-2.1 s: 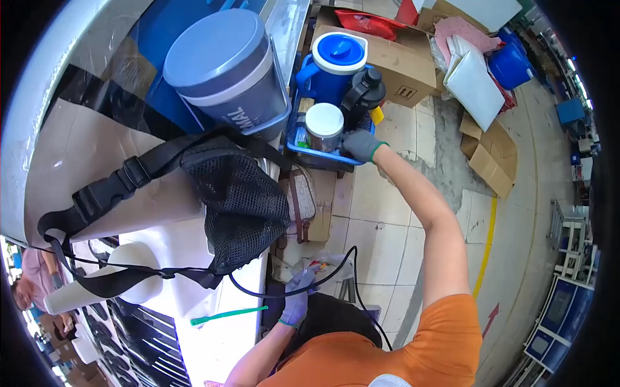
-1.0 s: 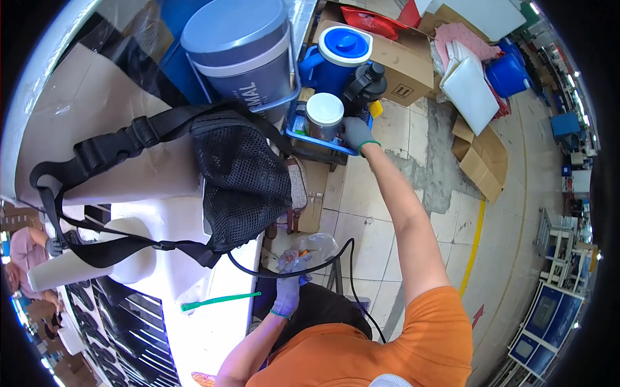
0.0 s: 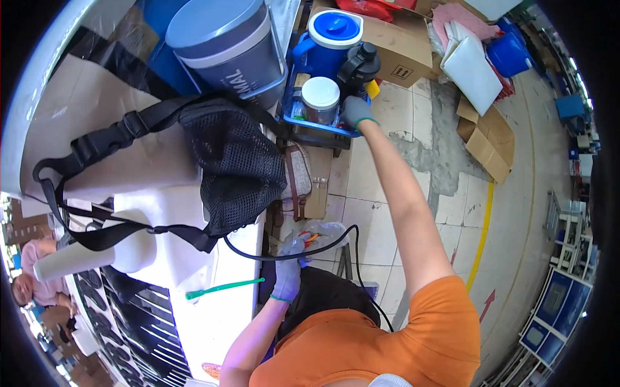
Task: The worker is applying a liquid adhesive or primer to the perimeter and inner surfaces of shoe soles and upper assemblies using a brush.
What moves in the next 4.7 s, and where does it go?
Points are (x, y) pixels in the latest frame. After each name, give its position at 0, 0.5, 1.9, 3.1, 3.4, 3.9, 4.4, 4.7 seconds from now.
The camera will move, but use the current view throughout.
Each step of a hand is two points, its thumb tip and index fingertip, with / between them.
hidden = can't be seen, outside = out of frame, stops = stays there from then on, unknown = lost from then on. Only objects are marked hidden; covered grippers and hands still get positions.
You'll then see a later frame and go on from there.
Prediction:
clear plastic bag of chilies: (316, 237) (314, 216) (318, 222) (320, 225) (317, 227) (319, 229) (316, 221) (322, 216)
red chili pepper: hidden hidden hidden hidden hidden hidden (342, 106) (333, 156)
left hand: (301, 241)/(307, 238) (295, 224)/(303, 215) (300, 226)/(306, 219) (303, 232)/(311, 228) (303, 236)/(310, 232) (303, 234)/(310, 235) (305, 226)/(311, 222) (300, 221)/(308, 213)
right hand: (342, 110)/(345, 108) (334, 214)/(334, 216) (346, 116)/(347, 112) (344, 120)/(345, 119) (339, 120)/(342, 119) (345, 121)/(344, 118) (355, 115)/(354, 112) (342, 169)/(340, 168)

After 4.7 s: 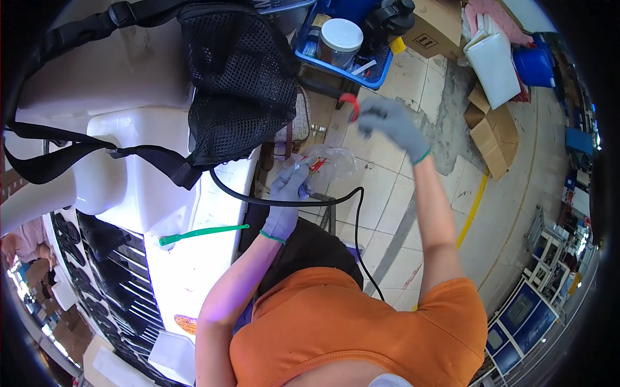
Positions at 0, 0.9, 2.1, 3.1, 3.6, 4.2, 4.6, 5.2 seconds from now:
clear plastic bag of chilies: (325, 166) (321, 161) (312, 173) (312, 179) (312, 176) (322, 173) (315, 179) (317, 178)
clear jar with white lid: (339, 42) (339, 42) (339, 42) (339, 42) (339, 42) (339, 42) (339, 42) (319, 39)
left hand: (300, 168)/(310, 161) (292, 165)/(301, 155) (289, 173)/(300, 170) (292, 182)/(300, 173) (291, 178)/(298, 171) (298, 169)/(305, 160) (310, 174)/(319, 163) (301, 179)/(309, 172)
right hand: (359, 120)/(356, 118) (369, 82)/(367, 80) (361, 73)/(361, 69) (345, 65)/(348, 53) (348, 60)/(349, 57) (378, 109)/(378, 106) (319, 178)/(315, 168) (320, 50)/(322, 20)

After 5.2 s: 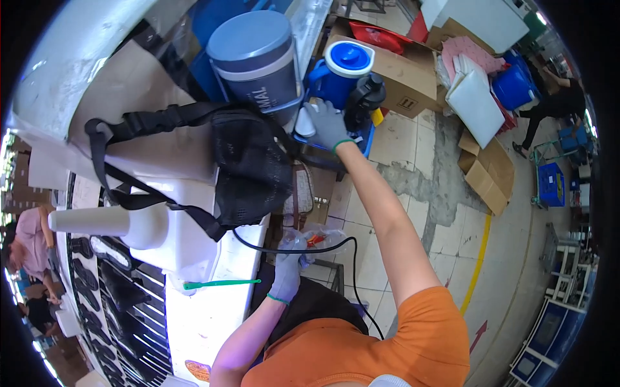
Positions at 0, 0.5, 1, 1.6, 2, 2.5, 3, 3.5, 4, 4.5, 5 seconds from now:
clear plastic bag of chilies: (316, 240) (296, 308) (151, 369) (143, 375) outside (122, 374) (110, 369) (131, 374) (170, 337) (155, 351) outside
clear jar with white lid: (309, 122) (318, 109) (329, 107) (331, 139) stops
left hand: (302, 242)/(308, 236) (274, 329)/(278, 301) (123, 382)/(111, 363) outside/(107, 370) (110, 384)/(111, 375) outside/(91, 370) (83, 385)/(80, 361) (99, 379)/(96, 355) (177, 355)/(165, 342) (173, 371)/(157, 357) outside
right hand: (311, 131)/(311, 104) (315, 124)/(331, 96) (325, 125)/(334, 96) (289, 38)/outside (178, 347)/(151, 340) (229, 327)/(213, 324) (227, 327)/(212, 324) (227, 325)/(212, 323) stops

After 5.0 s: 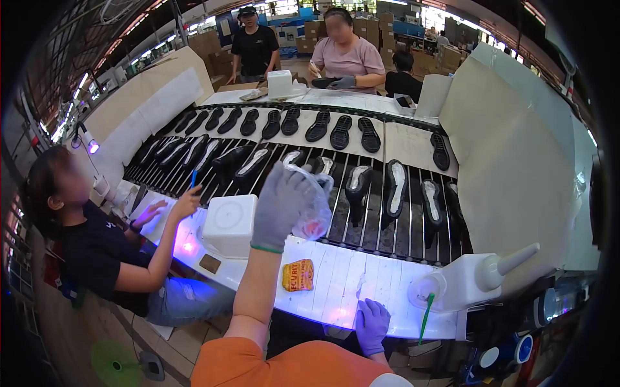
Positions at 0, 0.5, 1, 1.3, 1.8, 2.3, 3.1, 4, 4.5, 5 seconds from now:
clear plastic bag of chilies: (312, 211) (297, 187) (291, 186) (293, 186) (292, 188) (293, 192) (298, 184) (267, 160) (249, 144) (262, 139)
left hand: (281, 166)/(306, 164) (262, 152)/(287, 149) (256, 151)/(280, 146) (255, 150)/(280, 146) (255, 151)/(280, 148) (257, 153)/(284, 149) (261, 151)/(279, 146) (247, 127)/(253, 128) (250, 107)/(247, 112) (252, 104)/(249, 110)

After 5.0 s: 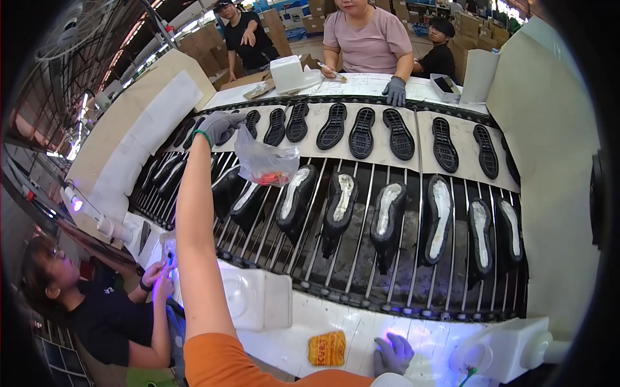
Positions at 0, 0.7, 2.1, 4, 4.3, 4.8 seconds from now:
clear plastic bag of chilies: (265, 161) (260, 111) hidden hidden hidden hidden
black ankle boot upper with white underside: (437, 221) (437, 221) (437, 221) (393, 311) (362, 354) (349, 359)
green brush: (467, 376) (467, 376) (467, 376) (467, 376) (476, 369) (482, 365)
left hand: (244, 115)/(242, 124) (263, 118)/(264, 126) unknown
right hand: (377, 354)/(379, 342) (381, 356)/(384, 345) (386, 343)/(386, 336) (439, 373)/(454, 326) (471, 378)/(480, 372) (479, 376)/(485, 375)

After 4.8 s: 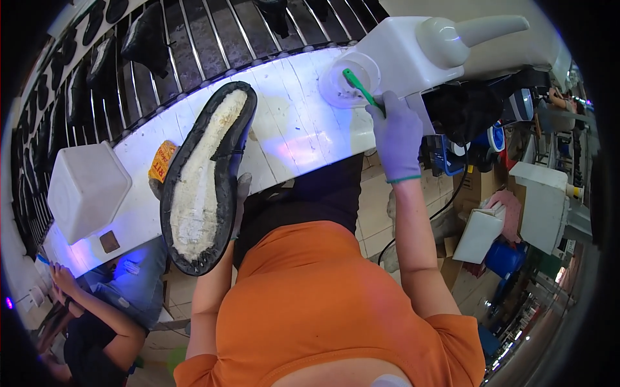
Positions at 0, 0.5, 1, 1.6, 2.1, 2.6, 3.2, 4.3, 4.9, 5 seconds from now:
black ankle boot upper with white underside: (206, 178) (210, 183) (184, 176) (154, 186) (178, 185) (147, 195) (142, 192) (162, 233) (149, 262) (147, 259)
green brush: (361, 89) (356, 88) (367, 99) (289, 175) (290, 193) (288, 124) (290, 146) (284, 193) (289, 230) (290, 244)
left hand: (240, 177)/(217, 158) (250, 185)/(219, 161) (250, 198)/(205, 175) (288, 172)/(220, 157) (291, 174)/(230, 159) (294, 171)/(230, 172) (293, 176)/(227, 178) (270, 168)/(221, 155) (281, 203)/(246, 143) (276, 201)/(247, 141)
right hand: (372, 107)/(381, 102) (367, 102)/(376, 102) (372, 107)/(366, 112) (309, 183)/(297, 165) (310, 199)/(301, 177) (308, 142)/(305, 128) (310, 151)/(307, 144) (305, 203)/(294, 185) (312, 230)/(292, 205) (317, 227)/(295, 205)

